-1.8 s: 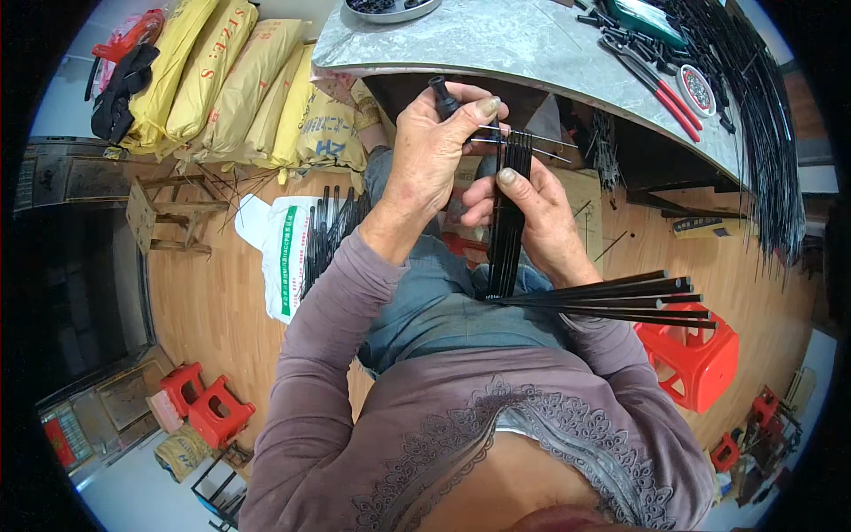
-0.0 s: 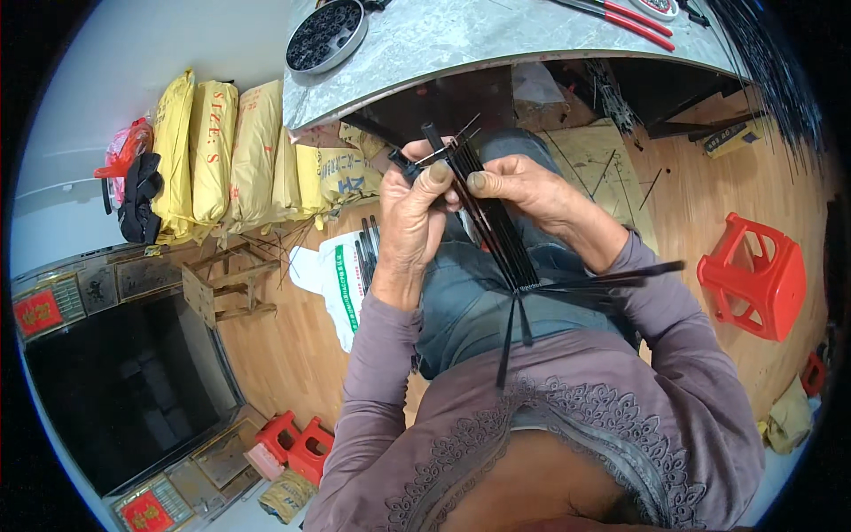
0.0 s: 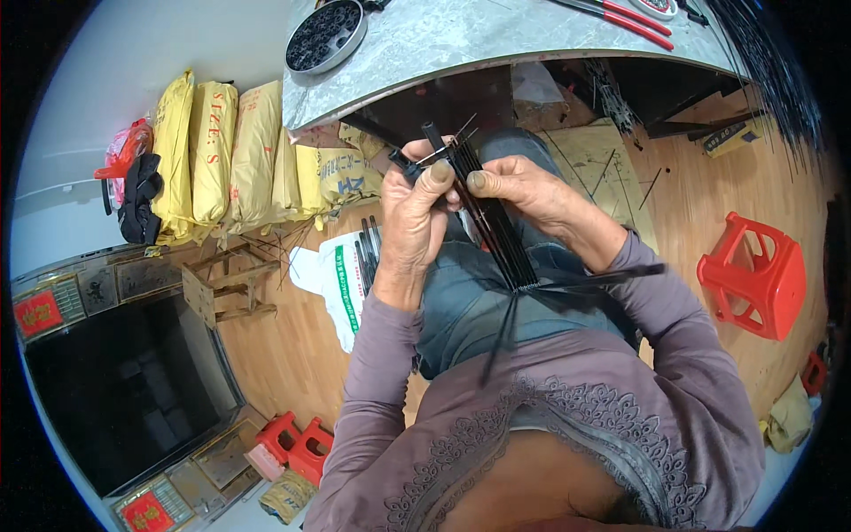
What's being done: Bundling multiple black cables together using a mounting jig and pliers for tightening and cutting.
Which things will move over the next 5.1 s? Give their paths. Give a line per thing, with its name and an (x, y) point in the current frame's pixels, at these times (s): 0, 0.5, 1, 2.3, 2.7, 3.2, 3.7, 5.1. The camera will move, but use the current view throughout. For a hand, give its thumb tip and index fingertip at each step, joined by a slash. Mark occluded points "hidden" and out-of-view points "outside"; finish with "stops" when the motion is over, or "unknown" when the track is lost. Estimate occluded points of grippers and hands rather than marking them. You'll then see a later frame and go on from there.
bundle of black wired rods: (503, 237) (501, 240) (494, 236) (499, 238) (500, 240) (500, 242) (500, 234) (517, 227)
black plastic runner sleeve: (404, 164) (412, 166) (428, 101) (434, 99) (435, 103) (434, 110) (433, 111) (464, 91)
left hand: (443, 163)/(447, 144) (446, 154)/(449, 144) (415, 86)/(446, 72) (451, 95)/(457, 82) (432, 101)/(445, 80) (427, 111)/(446, 94) (461, 149)/(461, 133) (414, 199)/(448, 124)
right hand: (468, 184)/(460, 201) (455, 184)/(448, 161) (456, 175)/(451, 148) (461, 167)/(460, 157) (466, 167)/(464, 158) (466, 165)/(465, 158) (461, 165)/(456, 155) (485, 149)/(472, 145)

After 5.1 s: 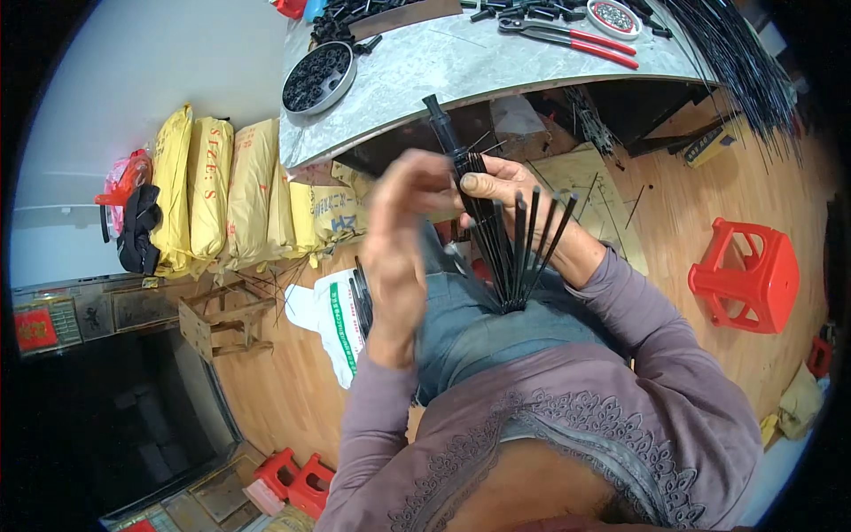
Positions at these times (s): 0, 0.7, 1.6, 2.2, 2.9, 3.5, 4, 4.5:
bundle of black wired rods: (499, 250) (427, 239) (425, 240) (421, 234) (422, 238) (424, 234) (430, 239) (429, 241)
black plastic runner sleeve: (443, 128) (387, 139) (379, 146) (373, 152) (375, 152) (367, 141) (367, 144) (367, 157)
left hand: (399, 225)/(428, 158) (406, 177)/(395, 161) (400, 183)/(394, 169) (397, 175)/(389, 158) (384, 179)/(411, 166) (371, 162)/(404, 155) (374, 168)/(405, 159) (388, 184)/(406, 155)
right hand: (464, 179)/(453, 177) (414, 191)/(412, 159) (404, 209)/(440, 206) (406, 203)/(440, 206) (402, 206)/(400, 187) (395, 189)/(398, 157) (421, 177)/(431, 186) (570, 50)/(580, 45)

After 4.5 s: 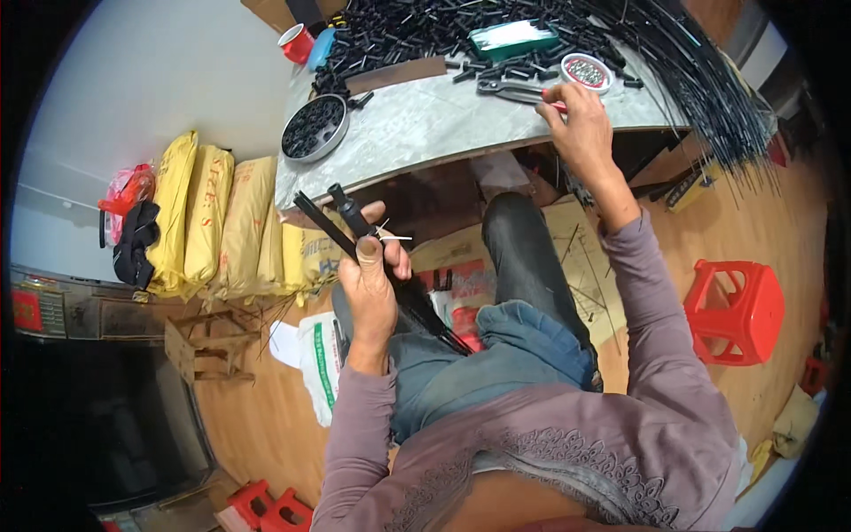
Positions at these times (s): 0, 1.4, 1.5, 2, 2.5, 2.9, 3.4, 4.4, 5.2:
bundle of black wired rods: (399, 286) (391, 289) (393, 289) (400, 284) (393, 288) (386, 298) (383, 296) (391, 294) (396, 289)
black plastic runner sleeve: (350, 210) (351, 204) (354, 201) (377, 205) (369, 210) (364, 217) (359, 216) (346, 205) (357, 205)
red-handled pincer pliers: (532, 94) (454, 230) (456, 264) (470, 283) (469, 298) (459, 299) (454, 297) (459, 221) (458, 242)
left hand: (365, 235)/(385, 210) (362, 227)/(390, 228) (367, 226)/(395, 227) (370, 235)/(412, 238) (367, 243)/(411, 245) (355, 251)/(402, 251) (347, 247)/(402, 251) (347, 230)/(388, 233) (380, 222)/(393, 237)
right hand: (540, 110)/(550, 105) (486, 236)/(472, 221) (474, 274)/(472, 261) (495, 292)/(493, 293) (498, 301)/(502, 313) (480, 309)/(483, 326) (455, 308)/(486, 326) (512, 222)/(494, 196) (489, 258)/(480, 229)

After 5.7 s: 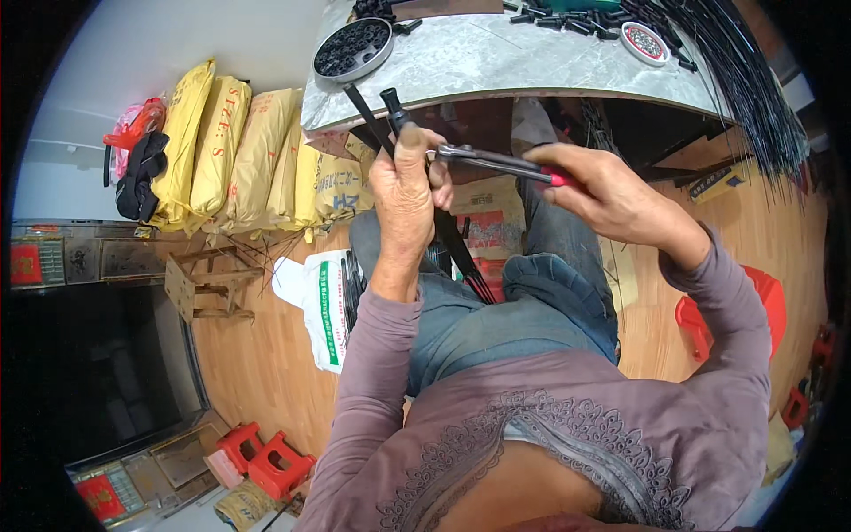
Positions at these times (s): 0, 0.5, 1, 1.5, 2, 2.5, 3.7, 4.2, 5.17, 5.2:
bundle of black wired rods: (439, 213) (435, 218) (430, 220) (431, 230) (438, 230) (452, 223) (446, 219) (445, 218) (470, 190) (470, 189)
black plastic runner sleeve: (398, 114) (397, 122) (395, 129) (398, 130) (406, 131) (447, 141) (435, 127) (426, 121) (442, 111) (444, 109)
red-handled pincer pliers: (512, 165) (520, 185) (522, 198) (521, 188) (519, 180) (531, 255) (533, 228) (520, 233) (623, 23) (623, 22)
left hand: (408, 132)/(443, 147) (397, 145)/(438, 156) (402, 154)/(433, 157) (404, 161)/(437, 164) (410, 157)/(450, 160) (427, 174)/(486, 182) (416, 148)/(483, 168) (413, 137)/(473, 165) (434, 120)/(477, 143) (436, 120)/(477, 143)
right hand: (548, 199)/(540, 181) (554, 210)/(545, 205) (560, 204)/(553, 213) (561, 203)/(551, 203) (555, 227)/(542, 198) (566, 260)/(571, 314) (544, 258)/(512, 254) (514, 240)/(529, 294) (636, 35)/(642, 37) (635, 36)/(641, 36)

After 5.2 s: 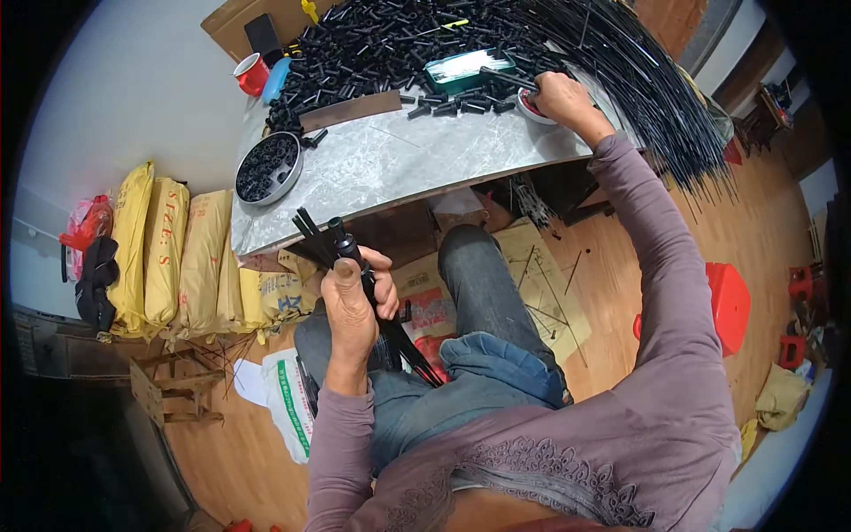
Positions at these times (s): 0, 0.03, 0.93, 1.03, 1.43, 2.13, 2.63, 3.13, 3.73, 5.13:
bundle of black wired rods: (382, 313) (382, 312) (362, 333) (351, 341) (332, 364) (337, 356) (342, 354) (341, 356) (339, 357) (343, 347)
black plastic runner sleeve: (346, 243) (346, 242) (318, 263) (304, 278) (280, 304) (289, 291) (294, 287) (291, 288) (286, 288) (302, 274)
red-handled pincer pliers: (521, 84) (521, 83) (419, 190) (383, 234) (331, 282) (343, 273) (348, 272) (358, 282) (346, 299) (412, 346)
left hand: (337, 259)/(383, 263) (338, 258)/(384, 263) (307, 292)/(358, 267) (296, 306)/(344, 275) (277, 332)/(318, 296) (286, 315)/(327, 289) (293, 312)/(331, 286) (289, 315)/(343, 291) (276, 314)/(337, 291) (288, 299)/(357, 294)
right hand: (534, 94)/(542, 92) (534, 95)/(540, 92) (399, 210)/(411, 231) (366, 247)/(379, 271) (316, 305)/(329, 319) (323, 300)/(318, 299) (330, 297)/(340, 305) (338, 298)/(345, 294) (342, 311)/(325, 305) (402, 366)/(397, 362)

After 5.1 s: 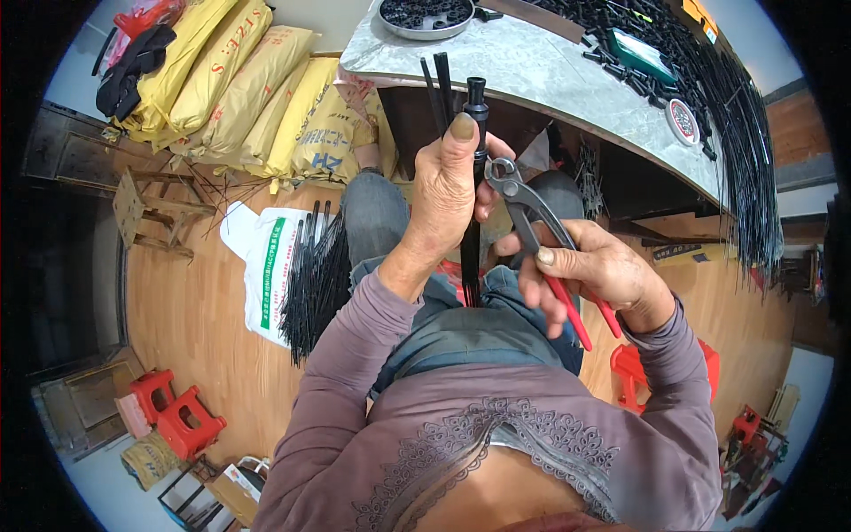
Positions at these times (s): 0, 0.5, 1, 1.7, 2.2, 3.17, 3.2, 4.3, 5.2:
bundle of black wired rods: (471, 206) (475, 207) (471, 216) (478, 217) (484, 221) (482, 218) (484, 219) (421, 116) (621, 193)
black plastic runner sleeve: (476, 106) (479, 110) (471, 120) (469, 120) (484, 122) (487, 113) (490, 114) outside hidden
red-handled pincer pliers: (549, 242) (551, 251) (564, 224) (557, 251) (568, 251) (579, 219) (579, 220) (580, 90) (611, 94)
left hand: (459, 117)/(506, 163) (461, 120)/(508, 165) (458, 134)/(512, 177) (455, 132)/(509, 173) (473, 139)/(520, 180) (471, 123)/(517, 167) (472, 124)/(517, 167) outside/(391, 45) (538, 175)/(549, 193)
right hand: (542, 256)/(507, 254) (551, 256)/(502, 251) (565, 258)/(544, 218) (551, 260)/(507, 244) (559, 255)/(526, 236) (569, 241)/(552, 216) (568, 242)/(553, 219) (558, 90)/(580, 80) (628, 174)/(611, 178)

